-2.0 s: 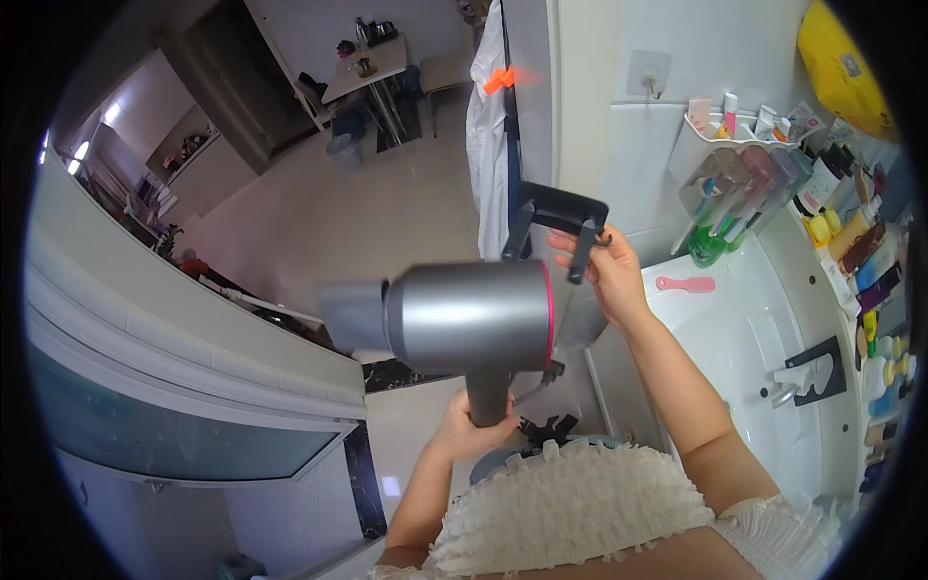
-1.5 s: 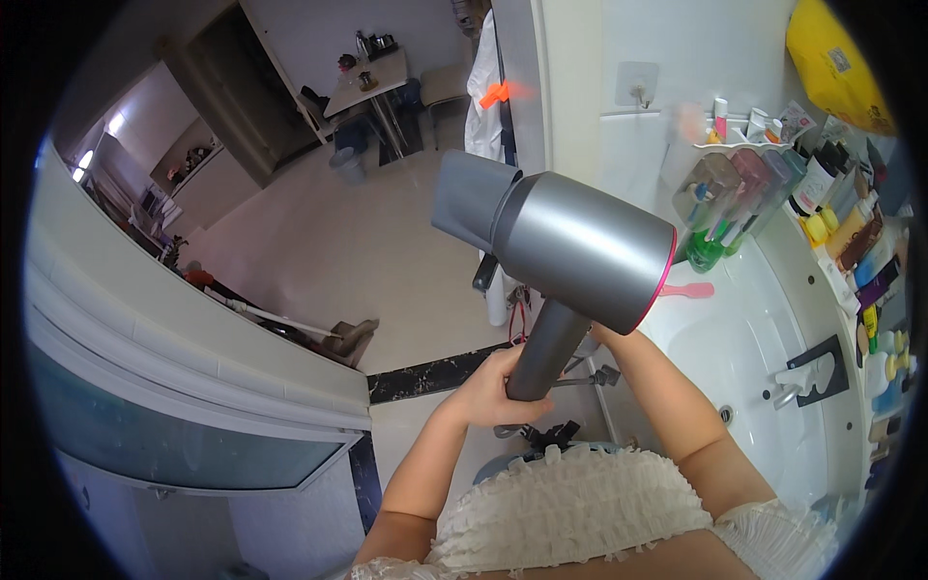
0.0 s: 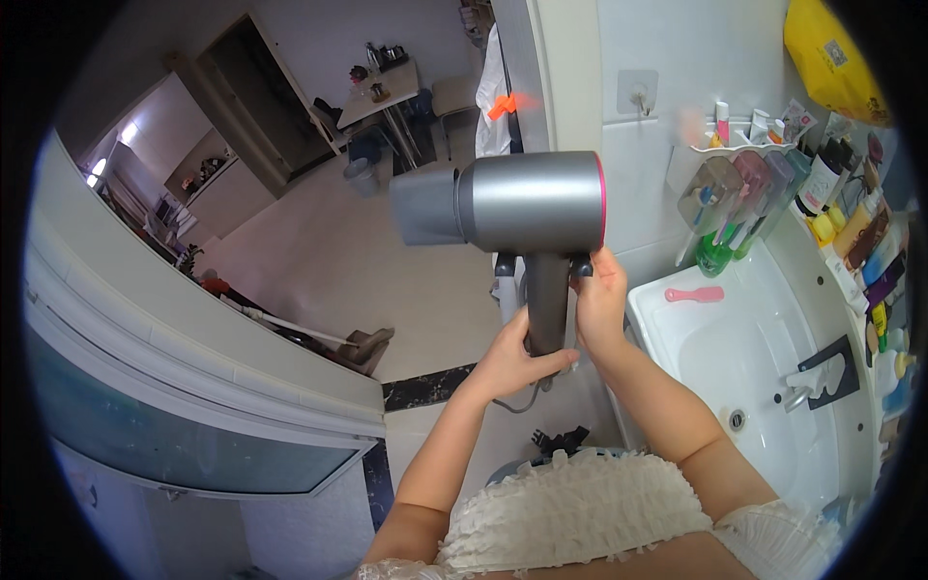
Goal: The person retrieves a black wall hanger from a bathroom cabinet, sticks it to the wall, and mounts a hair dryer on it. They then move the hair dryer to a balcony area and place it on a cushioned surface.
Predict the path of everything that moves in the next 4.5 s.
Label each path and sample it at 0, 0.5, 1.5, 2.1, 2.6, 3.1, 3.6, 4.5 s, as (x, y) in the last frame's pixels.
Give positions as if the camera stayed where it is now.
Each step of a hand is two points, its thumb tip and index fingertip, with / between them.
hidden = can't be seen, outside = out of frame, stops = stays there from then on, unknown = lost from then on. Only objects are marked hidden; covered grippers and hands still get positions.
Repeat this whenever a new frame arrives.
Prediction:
gray hair dryer with pink rim: (534, 207) (527, 171) outside outside hidden hidden hidden (316, 246)
black hair dryer holder: (544, 261) (541, 235) (686, 17) outside outside outside outside (351, 287)
left hand: (574, 358)/(558, 314) (517, 308)/(514, 253) (681, 135)/(645, 87) (623, 171)/(611, 153) (566, 146)/(565, 135) (556, 149)/(555, 142) (555, 152)/(564, 127) (371, 303)/(302, 292)
right hand: (579, 244)/(564, 242) (579, 211)/(563, 213) (710, 26)/(689, 22) outside outside outside outside (359, 268)/(351, 262)

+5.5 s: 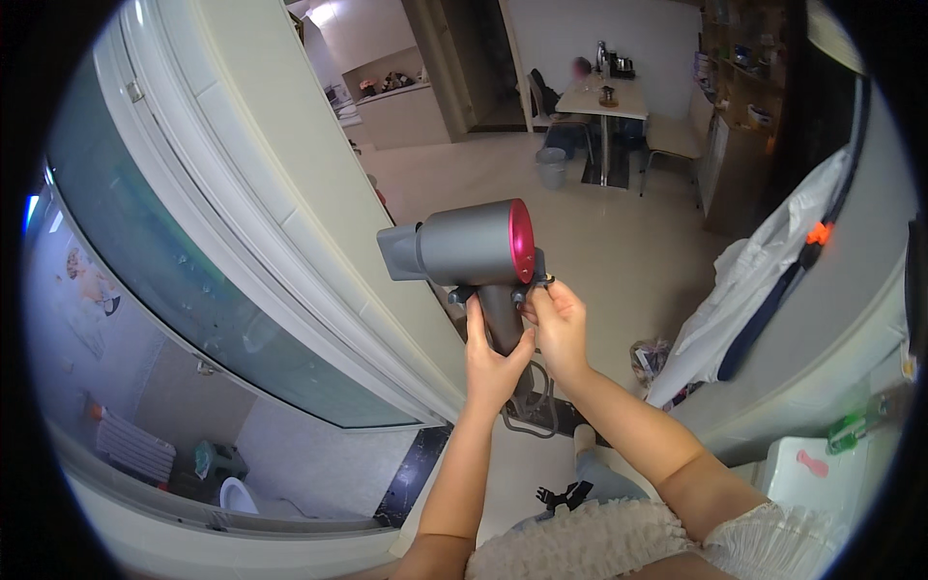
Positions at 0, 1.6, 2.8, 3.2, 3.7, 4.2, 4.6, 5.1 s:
gray hair dryer with pink rim: (476, 248) (550, 105) (522, 76) (506, 79) (469, 77) (437, 77) (413, 90) (397, 100)
black hair dryer holder: (500, 291) (551, 120) (520, 85) (506, 87) (472, 83) (440, 82) (420, 93) (407, 100)
left hand: (532, 328)/(479, 287) (558, 137)/(545, 127) (524, 94)/(520, 86) (509, 90)/(502, 87) (478, 86)/(468, 87) (446, 84)/(430, 85) (424, 93)/(410, 95) (410, 99)/(402, 101)
right hand: (536, 281)/(524, 281) (561, 122)/(559, 118) (525, 83)/(527, 79) (507, 86)/(508, 86) (473, 81)/(471, 83) (442, 82)/(439, 82) (420, 94)/(416, 97) (408, 97)/(399, 103)

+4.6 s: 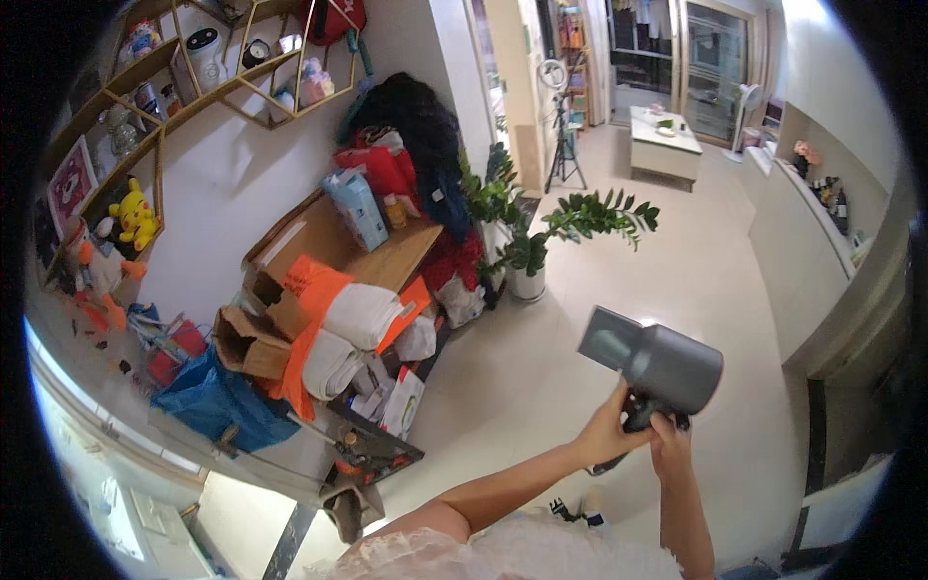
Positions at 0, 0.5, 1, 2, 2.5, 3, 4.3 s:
gray hair dryer with pink rim: (673, 371) (598, 339) (664, 313) (705, 220) (693, 172) (694, 138) (684, 106)
black hair dryer holder: (655, 412) (609, 374) (671, 347) (705, 235) (697, 183) (695, 146) (685, 110)
left hand: (653, 431)/(638, 375) (628, 378)/(613, 353) (685, 351)/(678, 335) (713, 237)/(708, 223) (703, 192)/(695, 183) (700, 148)/(698, 143) (689, 111)/(688, 110)
right hand: (648, 416)/(652, 392) (616, 377)/(614, 341) (677, 345)/(676, 324) (709, 238)/(712, 232) (710, 183)/(706, 178) (723, 174)/(721, 180) (722, 137)/(720, 139)

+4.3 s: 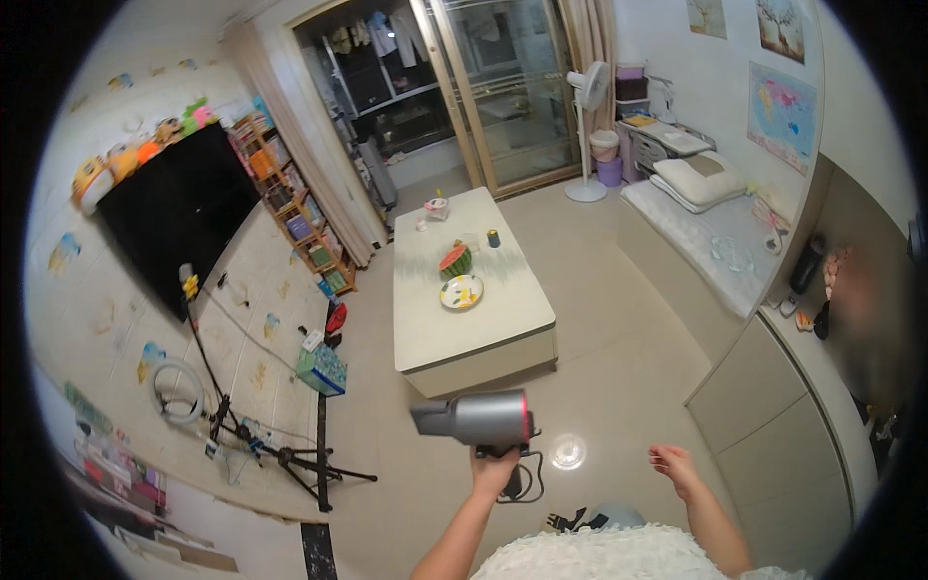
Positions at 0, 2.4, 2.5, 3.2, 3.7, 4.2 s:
gray hair dryer with pink rim: (489, 419) (476, 123) (472, 121) (437, 122) (411, 127) (413, 122)
black hair dryer holder: (499, 449) (483, 125) (479, 123) (443, 123) (415, 128) (414, 124)
left hand: (518, 447)/(511, 437) (488, 122)/(483, 124) (483, 121)/(478, 123) (445, 121)/(441, 122) (418, 126)/(414, 128) (418, 122)/(416, 123)
right hand: (659, 448)/(651, 451) (549, 164)/(551, 167) (557, 167)/(560, 170) (479, 142)/(481, 145) (453, 150)/(455, 153) (441, 151)/(445, 154)

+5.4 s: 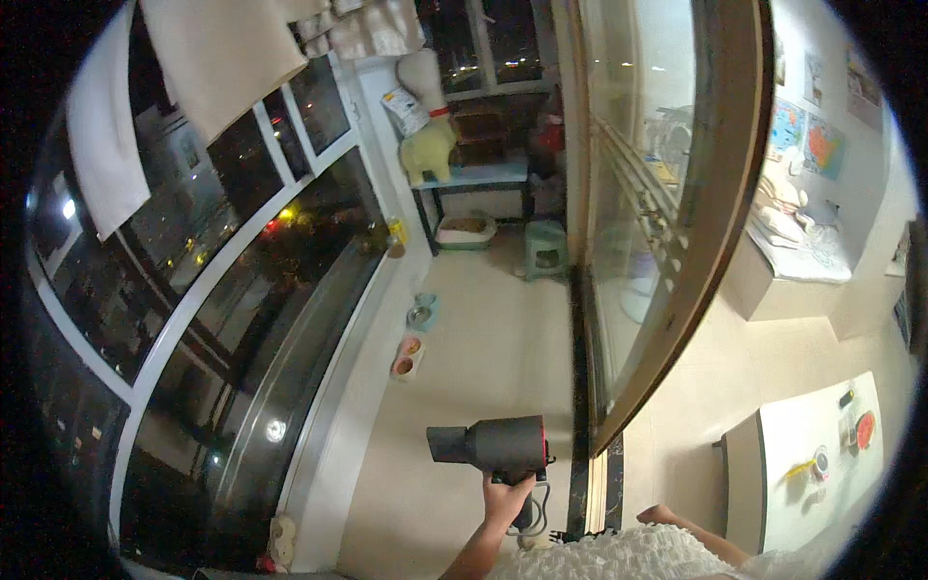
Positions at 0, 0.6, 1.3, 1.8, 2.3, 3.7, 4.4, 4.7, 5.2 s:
gray hair dryer with pink rim: (508, 445) (643, 455) (626, 450) (620, 445) (616, 441) (567, 390) (564, 400) (557, 408) (555, 416)
black hair dryer holder: (516, 476) (635, 485) (623, 482) (616, 478) (611, 475) (576, 422) (572, 433) (565, 441) (559, 449)
left hand: (535, 473)/(519, 457) (643, 491)/(638, 467) (638, 489)/(625, 468) (634, 483)/(623, 459) (628, 481)/(618, 454) (602, 425)/(584, 410) (596, 436)/(566, 411) (585, 443)/(560, 422) (579, 449)/(560, 430)
right hand: (634, 520)/(637, 520) (666, 562)/(664, 564) (677, 518)/(670, 523) unknown

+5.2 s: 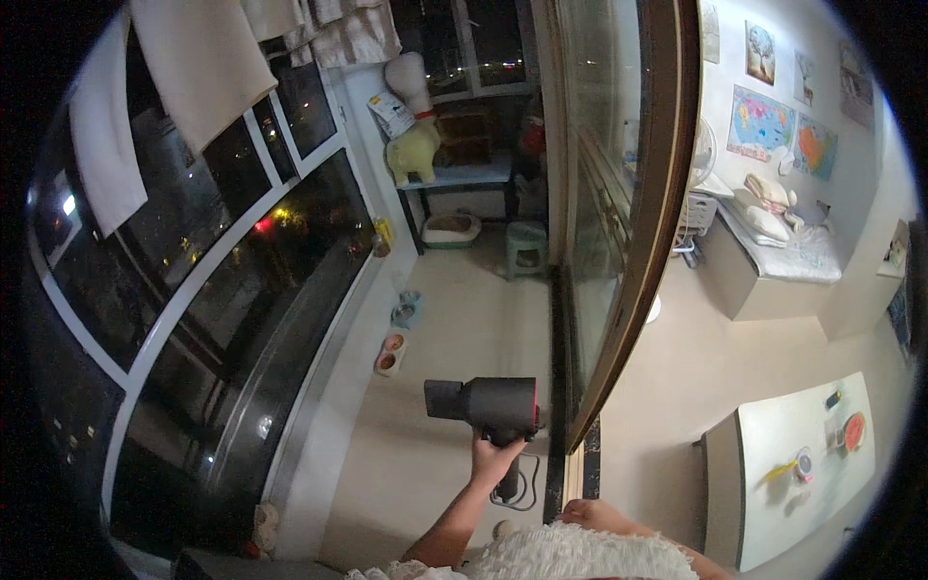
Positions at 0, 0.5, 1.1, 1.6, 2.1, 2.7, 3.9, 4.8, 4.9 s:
gray hair dryer with pink rim: (502, 405) (511, 408) (528, 387) (435, 348) (393, 278) (369, 230) (385, 166) (367, 70) (366, 70)
black hair dryer holder: (506, 436) (514, 439) (538, 420) (447, 374) (402, 297) (380, 240) (395, 173) (369, 78) (368, 77)
left hand: (525, 438)/(507, 419) (531, 445)/(515, 425) (561, 421)/(540, 400) (465, 372)/(445, 356) (414, 296)/(399, 286) (389, 235)/(376, 235) (398, 172)/(392, 174) (374, 79)/(360, 77) (373, 78)/(358, 76)
right hand: (561, 520)/(563, 520) (575, 523)/(581, 526) (598, 529)/(596, 531) (543, 451)/(546, 452) (502, 382)/(504, 383) (467, 248)/(471, 253) (524, 202)/(525, 201) (454, 184)/(454, 188) (452, 184)/(453, 188)

